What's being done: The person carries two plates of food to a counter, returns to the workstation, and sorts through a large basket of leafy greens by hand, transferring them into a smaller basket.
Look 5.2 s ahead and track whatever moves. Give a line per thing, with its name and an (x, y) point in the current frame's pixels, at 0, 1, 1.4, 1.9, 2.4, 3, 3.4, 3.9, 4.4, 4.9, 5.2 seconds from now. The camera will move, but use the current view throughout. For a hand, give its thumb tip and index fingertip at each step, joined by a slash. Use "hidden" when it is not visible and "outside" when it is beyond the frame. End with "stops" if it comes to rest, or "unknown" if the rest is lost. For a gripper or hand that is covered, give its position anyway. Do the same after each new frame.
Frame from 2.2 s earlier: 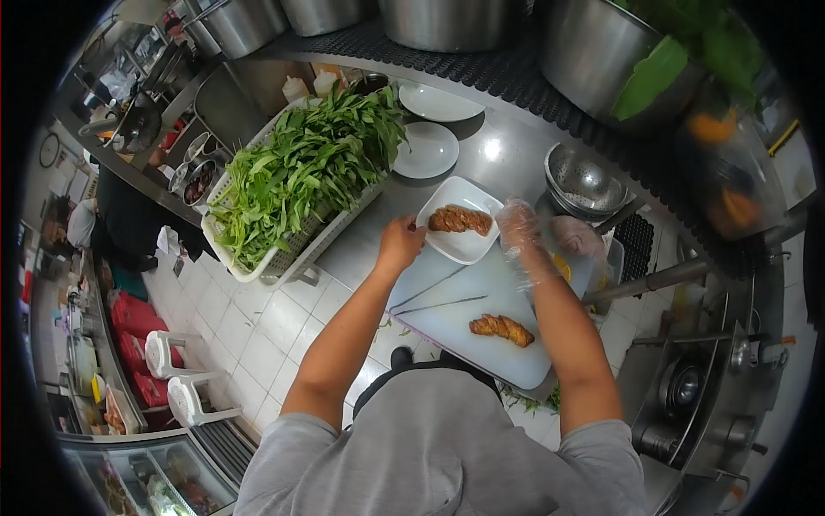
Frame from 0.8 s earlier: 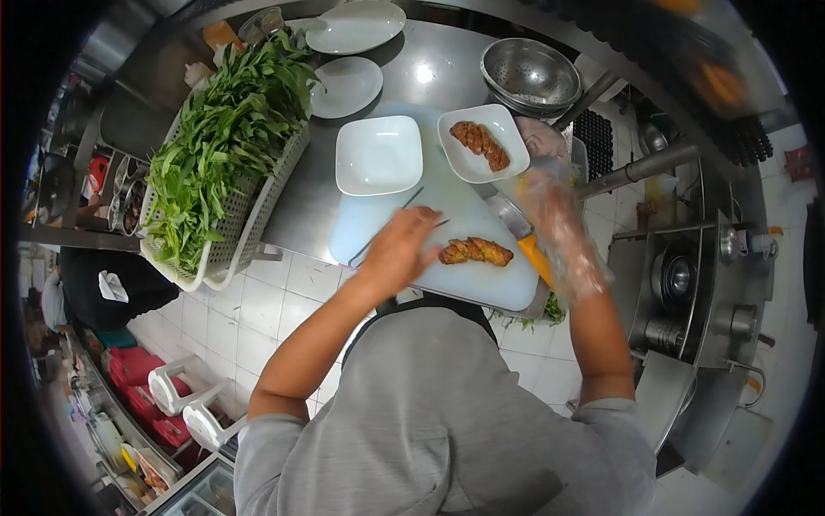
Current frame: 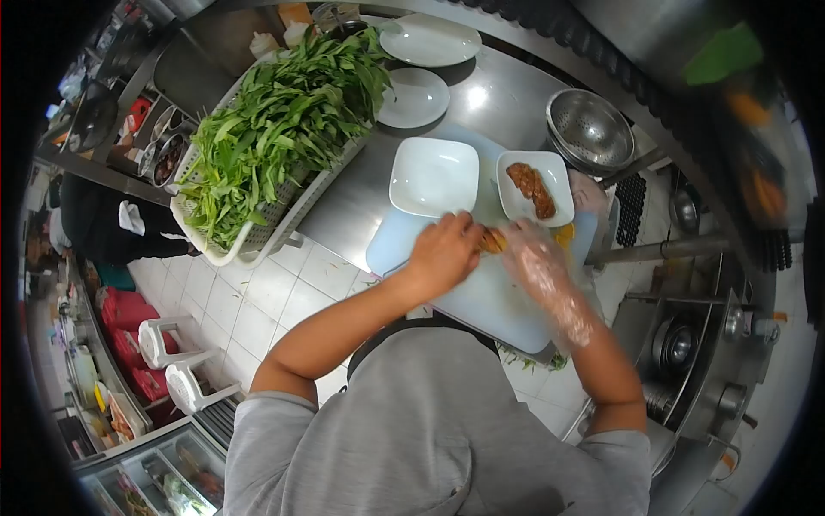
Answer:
white square dish: (535, 188) (534, 189) (536, 187) (415, 233) (183, 340) (132, 273) (112, 250) (112, 203) (101, 232) (95, 253) (91, 271)
white square dish: (434, 178) (434, 179) (414, 193) (265, 377) (202, 388) (148, 354) (129, 313) (100, 261) (105, 284) (101, 300) (100, 311)
sliced golden fried meat: (490, 240) (432, 179) (413, 191) (270, 371) (206, 384) (153, 352) (133, 313) (102, 261) (108, 285) (102, 300) (101, 311)
left hand: (472, 253)/(478, 228) (402, 200)/(408, 203) (372, 220)/(384, 216) (246, 403)/(254, 392) (203, 418)/(205, 408) (145, 378)/(148, 372) (123, 335)/(126, 329) (94, 279)/(97, 275) (98, 292)/(101, 290) (95, 306)/(97, 304) (93, 311)/(95, 312)
right hand: (510, 245)/(509, 234) (573, 215)/(573, 220) (564, 209)/(558, 217) (452, 264)/(451, 246) (171, 348)/(184, 345) (122, 264)/(128, 266) (104, 244)/(109, 246) (108, 199)/(111, 201) (94, 222)/(97, 222) (88, 244)/(91, 244) (84, 261)/(86, 263)

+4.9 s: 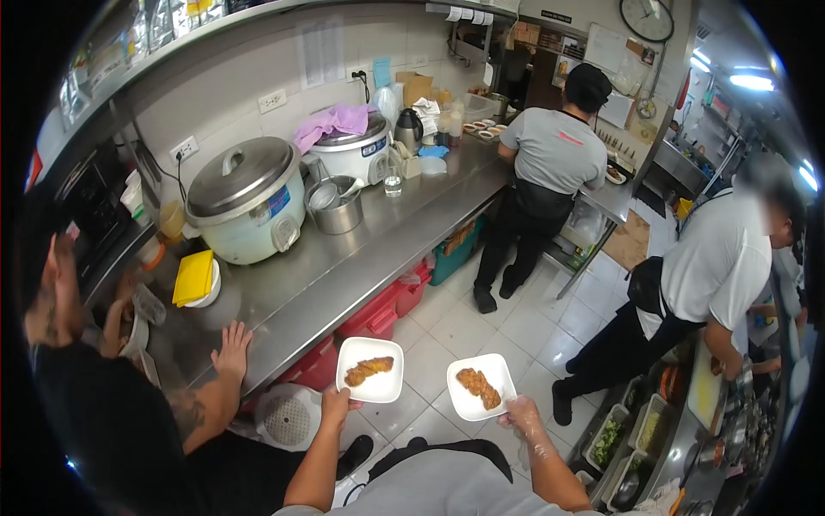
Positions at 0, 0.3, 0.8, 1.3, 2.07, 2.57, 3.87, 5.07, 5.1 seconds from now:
white square dish: (481, 387) (452, 318) (436, 215) (457, 197) (443, 199) (444, 195) hidden hidden hidden
white square dish: (370, 370) (350, 340) (375, 347) (398, 257) (403, 225) (405, 219) hidden hidden hidden
sliced golden fried meat: (369, 370) (350, 341) (375, 348) (399, 260) (403, 228) (405, 223) hidden hidden hidden
left hand: (346, 388)/(353, 382) (341, 355)/(343, 348) (387, 354)/(380, 354) (411, 260)/(405, 260) (418, 221)/(419, 228) (423, 398)/(424, 401) outside unknown
right hand: (507, 397)/(502, 404) (479, 320)/(474, 325) (460, 210)/(457, 218) (475, 194)/(471, 200) (462, 197)/(456, 208) (525, 352)/(520, 352) outside outside outside

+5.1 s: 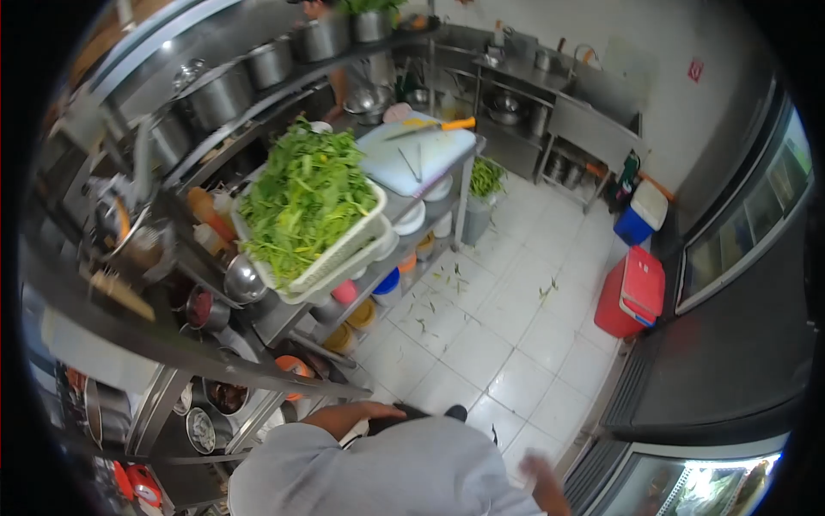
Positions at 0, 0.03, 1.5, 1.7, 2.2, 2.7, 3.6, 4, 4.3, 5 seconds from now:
metal tongs: (412, 161) (412, 161) (412, 161) (412, 161) (412, 161) (412, 161) (391, 163) (400, 158) (410, 153) (412, 156)
orange-handled chef's knife: (433, 128) (433, 128) (433, 128) (433, 128) (433, 128) (433, 128) (442, 140) (466, 136) (461, 139) (460, 141)
left hand: (408, 410)/(399, 408) (408, 403)/(396, 406) (493, 178)/(484, 182) (507, 157)/(488, 153) (507, 176)/(485, 171) (468, 284)/(460, 291) (405, 182)/(390, 185) (410, 178)/(395, 175) (420, 170)/(406, 168) (424, 174)/(409, 174)
right hand: (528, 443)/(522, 449) (536, 425)/(527, 434) (496, 137)/(488, 155) (498, 128)/(483, 145) (484, 148)/(470, 175) (468, 135)/(461, 132) (470, 148)/(459, 147) (488, 152)/(481, 148) stops

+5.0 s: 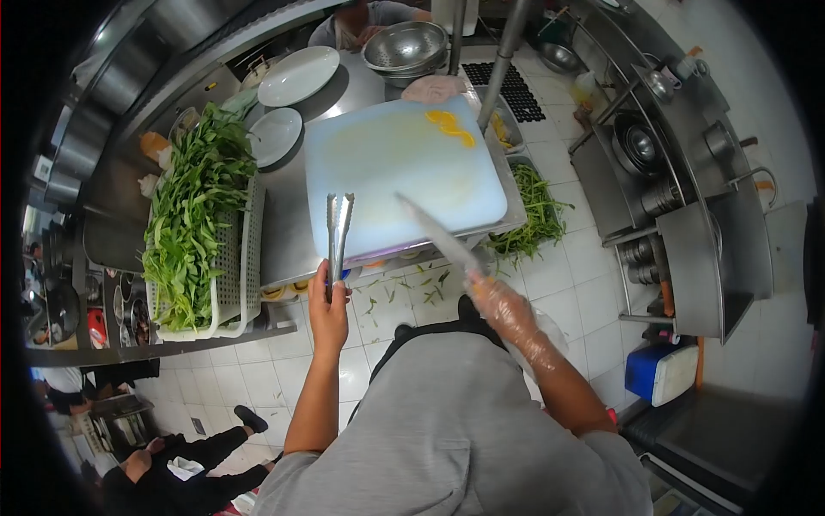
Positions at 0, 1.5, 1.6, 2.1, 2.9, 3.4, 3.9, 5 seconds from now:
metal tongs: (336, 243) (360, 236) (362, 232) (403, 135) (462, 98) hidden hidden hidden
orange-handled chef's knife: (451, 248) (524, 211) (490, 190) (408, 173) stops
left hand: (338, 282)/(326, 260) (360, 277)/(334, 251) (361, 277)/(333, 252) (389, 173)/(388, 161) (449, 134)/(443, 136) (404, 388)/(411, 387) (369, 393)/(362, 395) unknown
right hand: (487, 294)/(486, 266) (541, 245)/(550, 242) (524, 231)/(534, 222) (462, 202)/(462, 177) (529, 268)/(526, 254) (392, 319)/(377, 304) (318, 237)/(311, 216) (541, 150)/(529, 138)

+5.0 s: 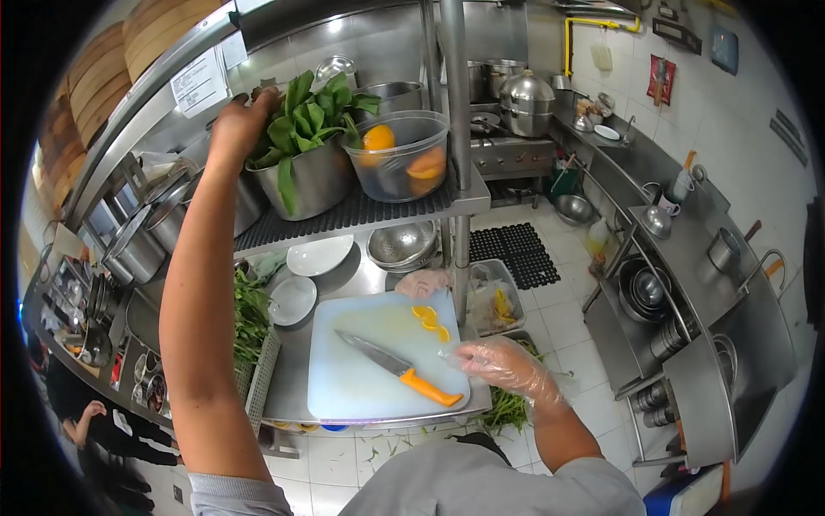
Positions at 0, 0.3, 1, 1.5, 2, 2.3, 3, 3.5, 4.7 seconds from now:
piece of bread: (264, 95) (282, 81) (296, 461) (289, 508) (368, 512) (375, 509) (343, 127) (388, 109) (263, 118)
left hand: (272, 84)/(255, 96) (284, 89)/(266, 71) outside/(247, 480) outside/(209, 507) outside outside (329, 146)/(315, 115) (376, 110)/(376, 85) (266, 117)/(263, 112)
right hand: (466, 365)/(462, 352) (455, 369)/(452, 357) (419, 379)/(414, 368) (398, 398)/(396, 387) (408, 404)/(404, 397) (415, 403)/(409, 393) (435, 398)/(428, 390) (452, 398)/(437, 394) (439, 413)/(432, 407)

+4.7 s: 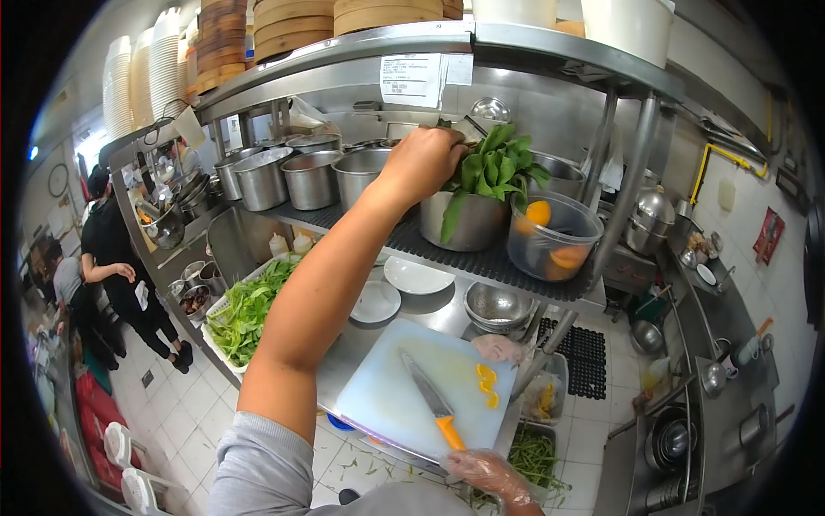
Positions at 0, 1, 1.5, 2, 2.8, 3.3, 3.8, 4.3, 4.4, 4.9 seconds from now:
white paper order tickets: (415, 80) (455, 174) (557, 397) (533, 482) hidden hidden hidden hidden hidden hidden
white basket of leafy greens: (247, 313) (247, 313) (247, 313) (247, 313) (247, 313) (247, 313) (247, 313) (217, 315) (218, 316) (210, 299)
left hand: (462, 146)/(458, 139) (425, 198)/(422, 188) (476, 432)/(483, 414) (399, 457)/(401, 454) (325, 463)/(328, 459) (225, 383)/(231, 382) (193, 336)/(194, 332) (209, 315)/(212, 318) (212, 316)/(216, 318) (200, 304)/(205, 298)
right hand: (456, 464)/(453, 457) (464, 449)/(463, 437) (561, 415)/(562, 402) (533, 491)/(531, 493) outside outside (313, 384)/(318, 380) (282, 335)/(289, 334) (281, 334)/(286, 335) (285, 332)/(294, 328)

